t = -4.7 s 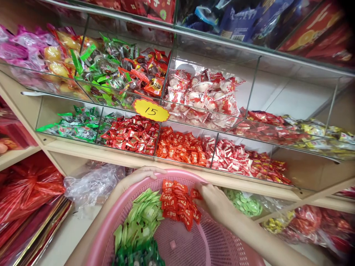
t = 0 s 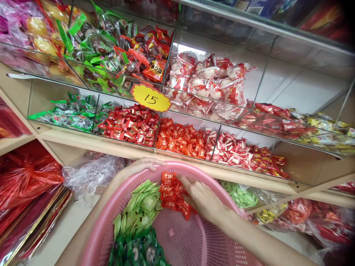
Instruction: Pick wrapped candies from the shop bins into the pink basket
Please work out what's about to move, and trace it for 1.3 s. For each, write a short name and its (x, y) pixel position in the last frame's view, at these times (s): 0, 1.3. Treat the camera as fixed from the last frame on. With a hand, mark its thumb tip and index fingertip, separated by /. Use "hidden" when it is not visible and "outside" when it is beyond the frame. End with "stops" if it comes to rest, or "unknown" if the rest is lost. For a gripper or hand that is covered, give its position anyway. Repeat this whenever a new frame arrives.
right hand: (189, 193)/(178, 178) (199, 188)/(193, 183)

